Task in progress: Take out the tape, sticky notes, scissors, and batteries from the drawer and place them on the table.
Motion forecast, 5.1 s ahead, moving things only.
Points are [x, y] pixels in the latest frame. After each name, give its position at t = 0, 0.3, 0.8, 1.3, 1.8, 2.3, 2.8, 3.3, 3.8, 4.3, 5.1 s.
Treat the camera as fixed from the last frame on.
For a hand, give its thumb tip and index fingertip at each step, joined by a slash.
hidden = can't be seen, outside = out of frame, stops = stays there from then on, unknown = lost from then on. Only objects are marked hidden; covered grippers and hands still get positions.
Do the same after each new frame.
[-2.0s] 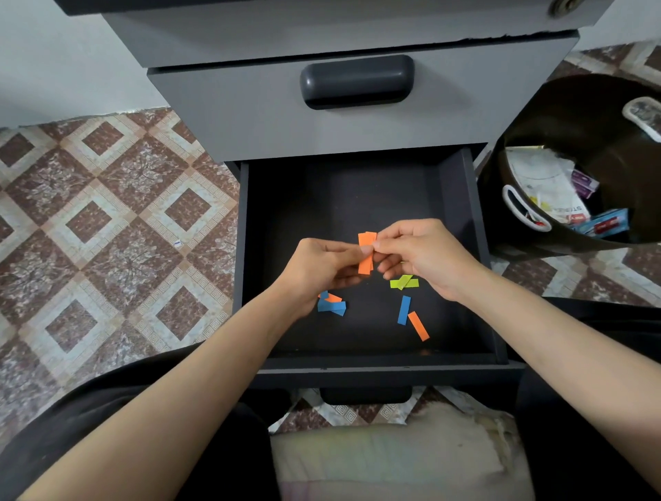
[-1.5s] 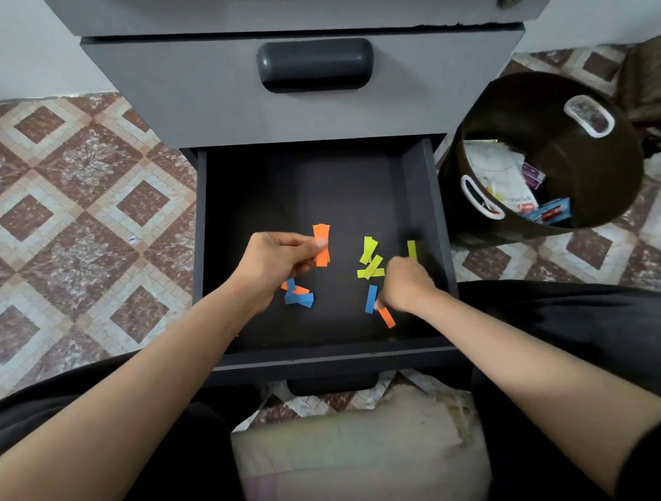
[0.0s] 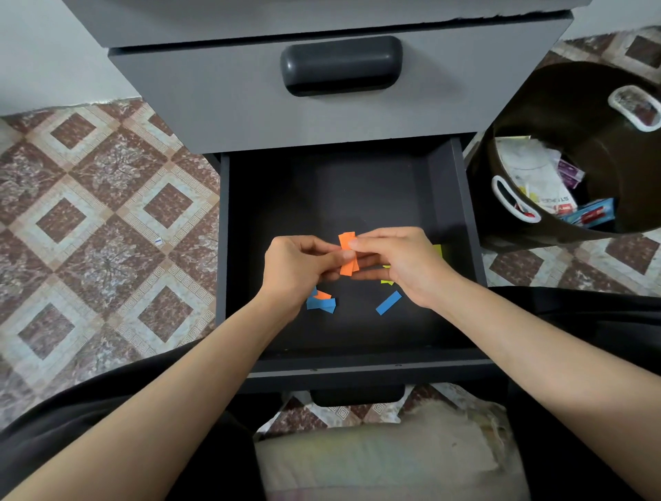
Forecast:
stack of orange sticky note strips: [348, 253] [361, 246] [360, 251] [359, 256] [358, 257] [357, 258] [357, 259] [357, 258] [370, 247] [356, 252] [357, 249]
orange sticky note strip: [322, 295] [322, 295] [322, 295] [317, 301] [322, 303] hidden hidden hidden [340, 241] [352, 244] hidden
left hand: [349, 249]/[346, 252] [327, 271]/[331, 267] [317, 296]/[317, 283] [314, 294]/[309, 288] [316, 299]/[309, 290] [316, 305]/[310, 289] [310, 301]/[304, 291] [318, 297]/[309, 289] [331, 229]/[336, 228] [347, 232]/[344, 231] [351, 242]/[353, 230]
right hand: [347, 242]/[343, 242] [362, 233]/[364, 231] [362, 240]/[363, 235] [361, 244]/[362, 238] [361, 243]/[361, 240] [359, 245]/[359, 241] [359, 245]/[359, 242] [359, 246]/[360, 241] [369, 238]/[365, 231] [352, 242]/[351, 239] [354, 249]/[352, 252]

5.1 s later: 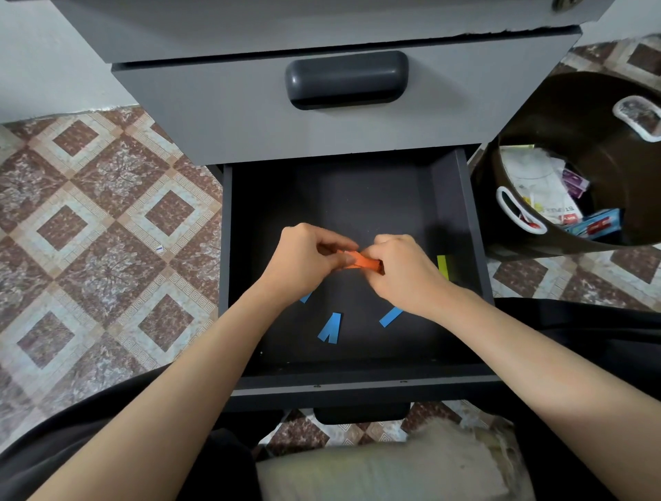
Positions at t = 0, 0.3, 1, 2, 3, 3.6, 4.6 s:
stack of orange sticky note strips: [362, 261] [358, 266] [349, 269] [351, 269] [333, 267] [400, 223] outside
left hand: [355, 255]/[357, 243] [361, 268]/[358, 260] [339, 259]/[335, 270] [364, 266]/[347, 269] [335, 272]/[330, 268] [412, 229]/[408, 211] [399, 54]/outside
right hand: [358, 262]/[356, 264] [356, 267]/[353, 263] [358, 286]/[370, 273] [352, 272]/[351, 260] [341, 266]/[334, 267] [435, 230]/[417, 227] outside

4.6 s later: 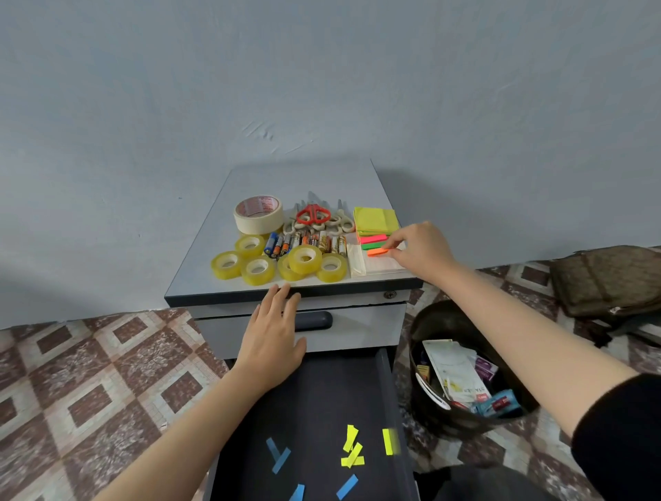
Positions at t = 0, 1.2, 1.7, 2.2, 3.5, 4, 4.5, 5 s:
bunch of blue sticky note strips: [278, 456] [278, 456] [278, 456] [278, 456] [280, 462] [301, 443] [320, 429] [329, 416]
left hand: [308, 328]/[298, 281] [309, 335]/[303, 294] [290, 344]/[289, 333] [250, 446]/[251, 445] [268, 458]/[270, 451] [299, 449]/[298, 437] [314, 439]/[311, 419] [304, 488]/[288, 484]
right hand: [389, 246]/[383, 243] [382, 242]/[378, 242] [353, 304]/[355, 309] [324, 404]/[324, 411] [323, 420]/[320, 427] [321, 424]/[323, 431] [320, 424]/[321, 427] [330, 412]/[330, 410]

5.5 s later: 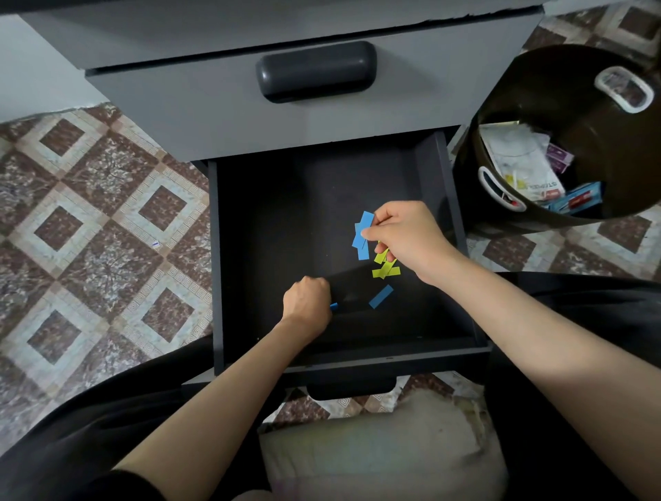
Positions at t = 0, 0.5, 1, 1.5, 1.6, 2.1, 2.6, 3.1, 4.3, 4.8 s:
bunch of blue sticky note strips: [362, 234] [357, 245] [351, 244] [353, 243] [353, 242] [341, 241] [348, 244] [354, 241] [354, 249] [343, 246]
V-shaped pair of blue sticky note strips: [333, 306] [338, 243] hidden hidden hidden hidden hidden hidden hidden hidden
left hand: [323, 301]/[323, 293] [344, 238]/[341, 233] [345, 238]/[343, 232] [351, 235]/[350, 236] [351, 235]/[351, 236] [338, 235]/[334, 234] [347, 238]/[345, 239] [353, 235]/[349, 234] [351, 262]/[358, 217] [345, 246]/[344, 233]
right hand: [363, 228]/[366, 227] [358, 238]/[359, 236] [353, 238]/[350, 236] [359, 239]/[355, 235] [358, 237]/[354, 234] [384, 297]/[372, 288] [371, 281]/[368, 280] [360, 231]/[361, 226] [349, 247]/[347, 214] [352, 258]/[346, 244]

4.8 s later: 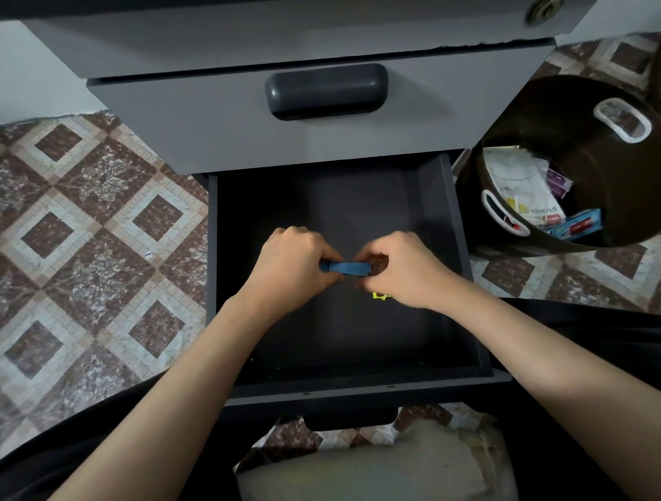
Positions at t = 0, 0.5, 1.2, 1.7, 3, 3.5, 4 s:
bunch of blue sticky note strips: [346, 268] [343, 266] [345, 271] [350, 266] [355, 265] [350, 267] [339, 237]
left hand: [348, 267]/[347, 253] [343, 259]/[341, 248] [348, 262]/[347, 255] [359, 268]/[354, 257] [341, 288]/[333, 247] [354, 264]/[352, 253] [339, 233]/[342, 222]
right hand: [355, 279]/[348, 265] [358, 283]/[360, 251] [363, 286]/[364, 273] [356, 267]/[352, 254] [358, 264]/[350, 253] [350, 265]/[345, 253] [349, 248]/[356, 249]

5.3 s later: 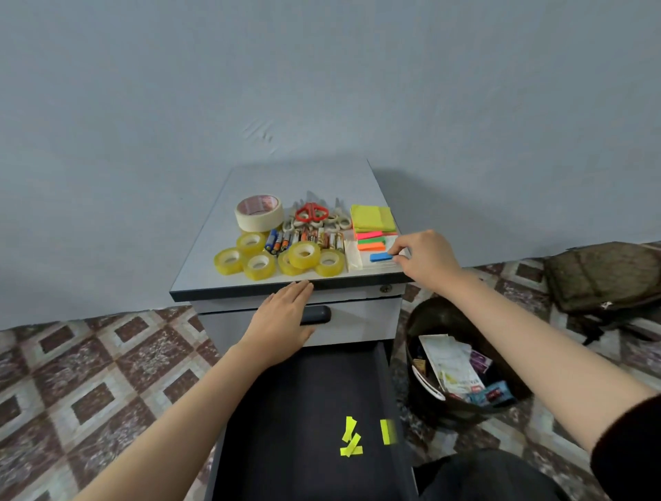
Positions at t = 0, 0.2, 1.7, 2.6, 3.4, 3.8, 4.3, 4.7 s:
yellow sticky note strip: [385, 432] [385, 432] [385, 432] [385, 432] [360, 434] [349, 435] [320, 422] [297, 413]
left hand: [320, 318]/[315, 272] [316, 311]/[315, 270] [298, 412]/[297, 390] [302, 434]/[302, 407] [279, 439]/[276, 421] [288, 432]/[284, 414] [289, 409]/[290, 410] [296, 405]/[294, 408]
right hand: [394, 250]/[387, 247] [387, 249]/[380, 247] [349, 374]/[349, 379] [355, 457]/[357, 458] [354, 436]/[362, 436] [358, 437]/[355, 434] [322, 423]/[321, 418] [301, 412]/[300, 411]

